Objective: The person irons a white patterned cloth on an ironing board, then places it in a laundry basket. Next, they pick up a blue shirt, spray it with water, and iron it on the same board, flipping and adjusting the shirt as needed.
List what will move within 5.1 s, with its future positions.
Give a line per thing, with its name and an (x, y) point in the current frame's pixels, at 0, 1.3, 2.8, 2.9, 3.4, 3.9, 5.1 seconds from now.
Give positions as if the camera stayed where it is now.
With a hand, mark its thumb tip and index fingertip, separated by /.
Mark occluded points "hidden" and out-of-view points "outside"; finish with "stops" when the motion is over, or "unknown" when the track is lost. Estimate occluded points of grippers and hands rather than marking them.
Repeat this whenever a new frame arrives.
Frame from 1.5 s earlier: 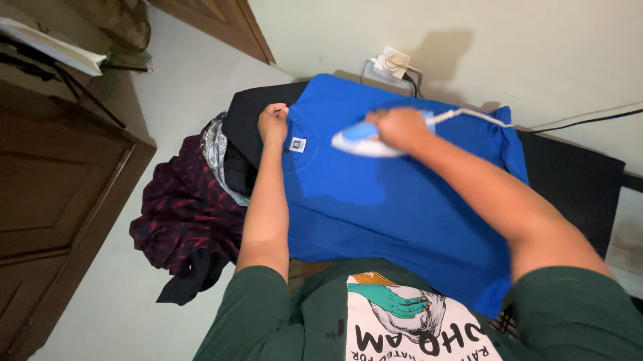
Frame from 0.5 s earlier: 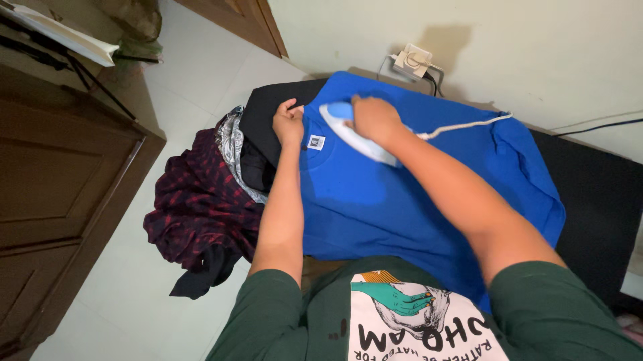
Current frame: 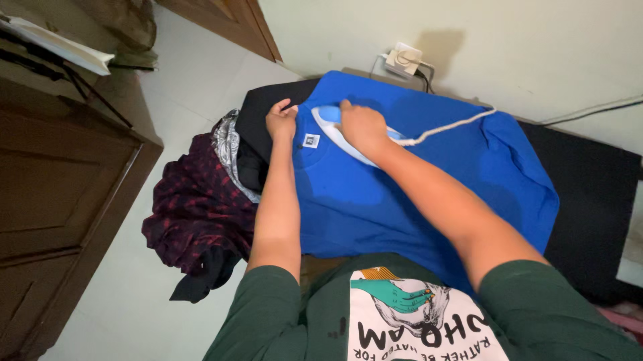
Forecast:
blue T-shirt: (412, 186) (422, 165) (422, 165) (422, 165) (422, 165) (417, 168) (425, 169)
white and blue iron: (352, 134) (506, 208) (477, 211) (485, 206) (591, 179) (599, 182) (598, 164)
left hand: (296, 108)/(289, 100) (399, 151)/(393, 124) (383, 142)/(376, 118) (383, 142)/(376, 118) (354, 134)/(351, 113) (304, 140)/(277, 136) (323, 92)/(311, 98)
right hand: (335, 128)/(347, 111) (507, 196)/(527, 194) (473, 217)/(480, 204) (483, 203)/(495, 191) (597, 154)/(638, 146) (524, 213)/(544, 220) (605, 166)/(639, 150)

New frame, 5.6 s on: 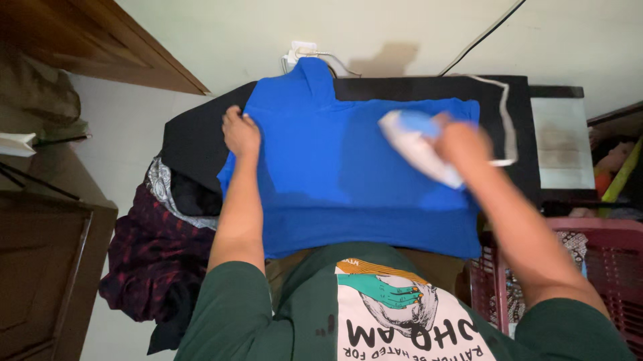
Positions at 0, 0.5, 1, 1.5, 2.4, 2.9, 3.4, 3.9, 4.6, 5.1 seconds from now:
blue T-shirt: (352, 172) (355, 173) (352, 179) (356, 174) (359, 178) (364, 174) (362, 176) (365, 175) (360, 174) (354, 170)
white and blue iron: (427, 145) (461, 124) (389, 127) (421, 117) (312, 133) (445, 123) (314, 142) (270, 123) (451, 139) (314, 176)
left hand: (246, 114)/(239, 109) (340, 106)/(341, 96) (327, 101)/(324, 96) (324, 95)/(323, 92) (249, 121)/(242, 127) (245, 118)/(241, 125) (241, 137)/(237, 143) (239, 139)/(236, 139) (236, 133)/(232, 136) (234, 130)/(230, 136)
right hand: (428, 140)/(444, 124) (463, 116)/(470, 109) (378, 133)/(394, 115) (410, 118)/(431, 99) (304, 137)/(317, 117) (441, 122)/(467, 109) (318, 149)/(328, 128) (269, 123)/(282, 104) (448, 133)/(478, 128) (311, 183)/(323, 168)

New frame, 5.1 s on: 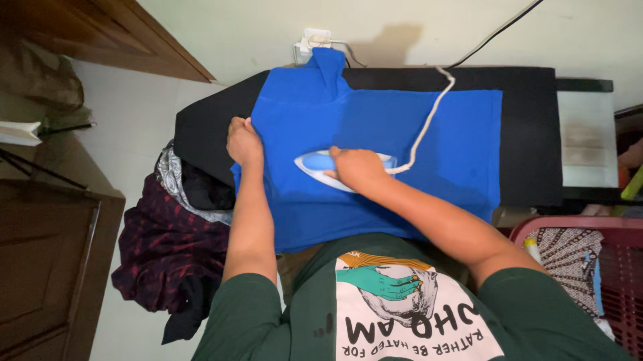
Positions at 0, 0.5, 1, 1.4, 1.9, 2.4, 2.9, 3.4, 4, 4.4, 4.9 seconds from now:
blue T-shirt: (370, 160) (370, 161) (363, 158) (363, 156) (369, 159) (363, 158) (374, 169) outside (385, 59) (382, 9) (369, 113)
white and blue iron: (339, 169) (476, 118) (418, 184) (501, 151) (568, 116) (547, 116) stops
left hand: (247, 118)/(243, 125) (249, 118)/(244, 123) (248, 118)/(243, 123) (247, 117)/(243, 123) (259, 108)/(248, 112) (257, 116)/(254, 112) (239, 122)/(249, 99) outside (229, 12)/(230, 5) outside (257, 158)/(251, 149)
right hand: (329, 175)/(341, 158) (468, 104)/(492, 97) (403, 189)/(414, 170) (486, 141)/(509, 139) (509, 85)/(522, 73) (489, 121)/(492, 108) (508, 126)/(494, 114) outside (554, 11)/(538, 10) (608, 15)/outside (491, 175)/(492, 169)

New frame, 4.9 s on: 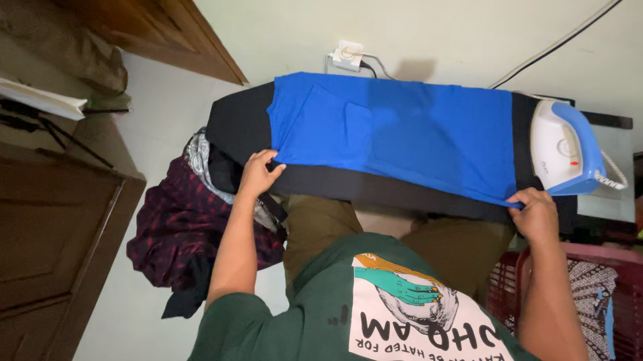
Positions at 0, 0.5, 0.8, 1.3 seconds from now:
blue T-shirt: (392, 132) (395, 143) (391, 154) (387, 157)
left hand: (280, 164)/(275, 155) (273, 190)/(273, 184) (258, 130)/(258, 127) (271, 87)/(265, 85)
right hand: (511, 207)/(512, 201) (528, 228)/(520, 218) (523, 150)/(516, 143) (520, 101)/(525, 97)

